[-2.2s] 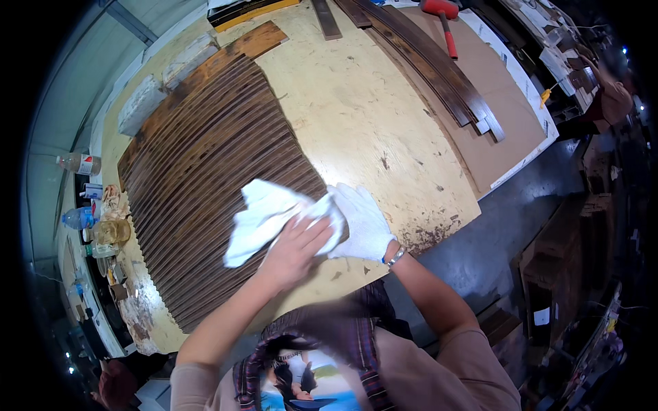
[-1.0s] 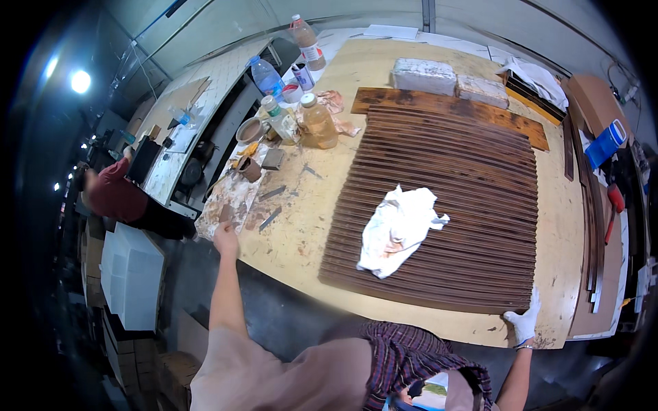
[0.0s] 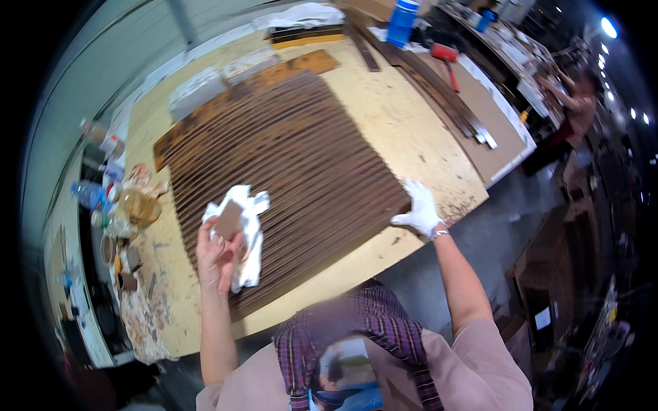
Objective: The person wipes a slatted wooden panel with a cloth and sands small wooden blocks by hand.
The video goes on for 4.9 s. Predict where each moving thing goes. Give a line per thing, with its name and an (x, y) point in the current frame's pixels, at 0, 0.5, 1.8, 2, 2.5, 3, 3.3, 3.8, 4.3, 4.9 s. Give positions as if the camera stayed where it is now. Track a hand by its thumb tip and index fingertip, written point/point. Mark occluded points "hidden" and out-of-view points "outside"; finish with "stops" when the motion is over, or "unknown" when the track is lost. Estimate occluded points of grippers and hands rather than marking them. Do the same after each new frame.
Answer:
small gray-brown sanding block: (228, 219) (369, 211) (391, 209) (403, 188) (392, 191) (353, 137) (361, 146) (336, 149) (351, 149) (321, 111)
left hand: (223, 239)/(215, 219) (354, 218)/(374, 200) (378, 206)/(396, 201) (389, 193)/(405, 186) (374, 189)/(391, 177) (350, 150)/(359, 138) (354, 154)/(361, 142) (340, 157)/(336, 143) (348, 159)/(351, 143) (323, 121)/(329, 109)
right hand: (391, 221)/(404, 182) (385, 223)/(391, 183) stops

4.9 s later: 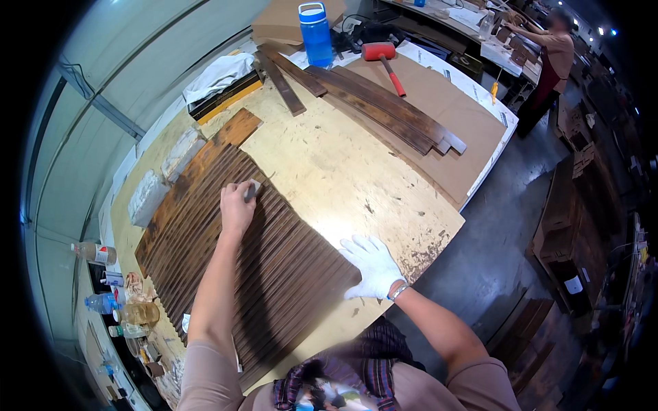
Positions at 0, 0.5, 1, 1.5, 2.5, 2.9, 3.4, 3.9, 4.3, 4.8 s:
white wiping cloth: (187, 324) (187, 324) (187, 324) (187, 324) (187, 324) (225, 307) (251, 260) stops
small gray-brown sanding block: (251, 190) (287, 204) (333, 265) (190, 369) (196, 364) (200, 371) (201, 364) (195, 356) (192, 339) (183, 325)
left hand: (257, 200)/(257, 185) (286, 212)/(286, 196) (331, 275)/(323, 250) (194, 371)/(189, 367) (203, 365)/(191, 362) (206, 370)/(194, 367) (210, 361)/(199, 357) (203, 351)/(192, 349) (199, 340)/(190, 337) (192, 320)/(182, 318)
right hand: (347, 293)/(343, 247) (349, 293)/(346, 248) (351, 291)/(347, 243) (369, 278)/(359, 234) (267, 314)/(236, 287) (236, 309)/(233, 302) (259, 264)/(252, 257) stops

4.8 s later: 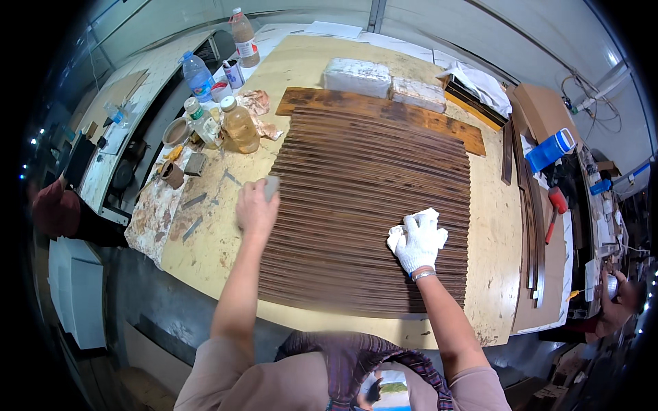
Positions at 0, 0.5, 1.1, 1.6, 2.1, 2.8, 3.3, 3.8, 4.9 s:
white wiping cloth: (415, 228) (413, 229) (415, 228) (414, 228) (416, 228) (416, 228) (415, 226) (418, 230) (356, 264)
small gray-brown sanding block: (270, 188) (242, 180) (337, 236) (331, 261) (317, 251) (256, 258) (238, 278) (161, 231) hidden
left hand: (284, 196)/(277, 183) (254, 184)/(246, 173) (325, 244)/(329, 228) (323, 268)/(324, 253) (314, 261)/(313, 244) (261, 266)/(261, 250) (244, 283)/(240, 267) (166, 238)/(158, 232) (362, 299)/(370, 290)
right hand: (403, 235)/(406, 224) (402, 236)/(404, 224) (402, 233)/(406, 223) (405, 232)/(406, 220) (402, 230)/(406, 222) (406, 232)/(407, 220) (408, 231)/(409, 219) (411, 235)/(412, 223) (426, 322)/(459, 285)

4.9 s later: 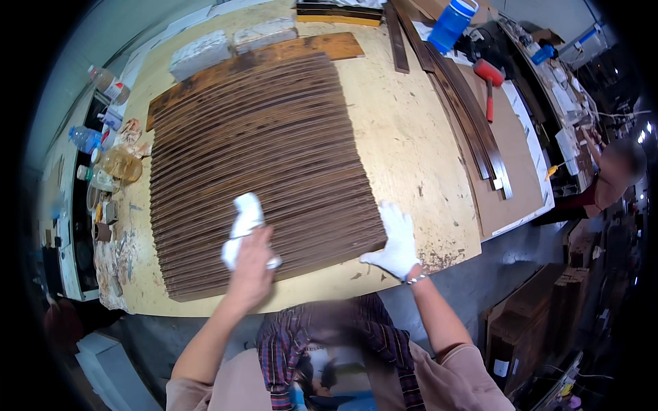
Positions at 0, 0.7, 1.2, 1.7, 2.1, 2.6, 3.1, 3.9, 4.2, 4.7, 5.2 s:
white wiping cloth: (247, 231) (313, 237) (311, 235) (290, 244) (193, 281) (164, 287) (338, 258) (434, 280) (367, 223) (361, 182) (336, 196)
left hand: (270, 263)/(271, 251) (307, 256)/(316, 245) (311, 254)/(324, 242) (296, 266)/(312, 252) (203, 295)/(205, 283) (175, 296)/(172, 285) (308, 256)/(317, 245) (454, 345)/(456, 335) (351, 219)/(351, 208) (345, 194)/(359, 181) (341, 218)/(352, 204)
right hand: (363, 260)/(384, 204) (354, 250)/(372, 202) (356, 249)/(375, 199) (356, 250)/(375, 200) (357, 252)/(376, 200) (363, 252)/(382, 200) (367, 246)/(383, 199) (357, 245)/(363, 199) (358, 243)/(375, 197) (352, 248)/(368, 195) (350, 247)/(366, 195)

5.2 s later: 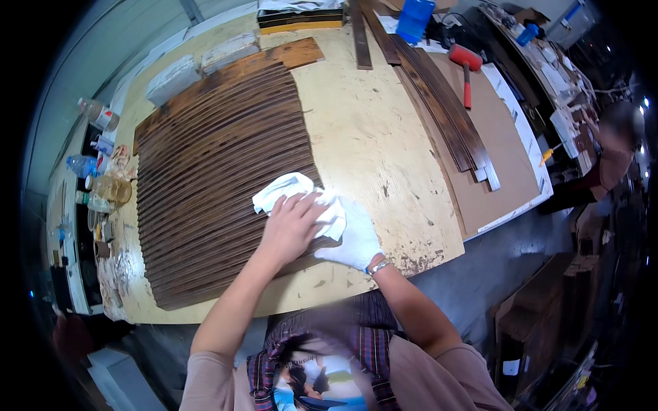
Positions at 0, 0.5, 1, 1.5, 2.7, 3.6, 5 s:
white wiping cloth: (298, 202) (147, 273) (191, 220) (169, 247) (159, 292) (165, 275) (174, 195)
left hand: (304, 224)/(314, 210) (149, 279)/(152, 276) (214, 246)/(213, 235) (190, 262)/(190, 252) (164, 295)/(163, 283) (174, 300)/(176, 291) (179, 293)/(152, 266)
right hand: (317, 253)/(332, 200) (321, 220)/(340, 184) (277, 235)/(282, 192) (273, 234)/(276, 193) unknown

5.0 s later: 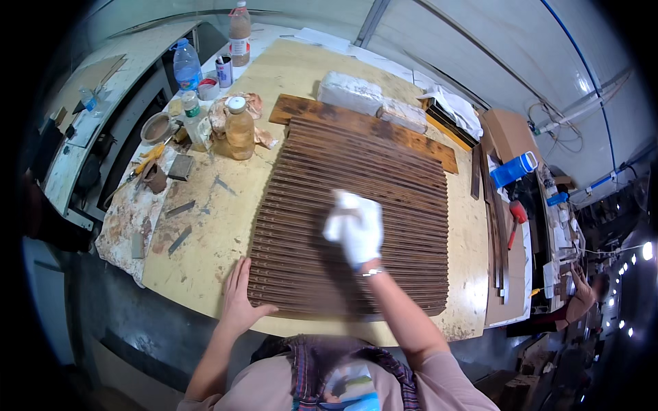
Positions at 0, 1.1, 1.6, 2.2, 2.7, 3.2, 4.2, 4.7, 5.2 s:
white wiping cloth: (350, 216) (304, 257) (327, 173) (318, 135) (419, 163) (397, 149) (340, 135) (309, 121) (302, 120)
left hand: (275, 302)/(255, 259) (306, 255)/(308, 229) (326, 180)/(333, 161) (319, 125)/(323, 126) (413, 162)/(421, 164) (398, 155)/(404, 154) (338, 145)/(348, 143) (316, 131)/(320, 126) (314, 130)/(318, 126)
right hand: (343, 210)/(338, 206) (376, 253)/(384, 236) (424, 220)/(437, 209) (434, 165)/(434, 158) (429, 170)/(430, 160) (430, 170)/(429, 162) (437, 176)/(435, 165) (431, 168)/(431, 163) (432, 168)/(432, 163)

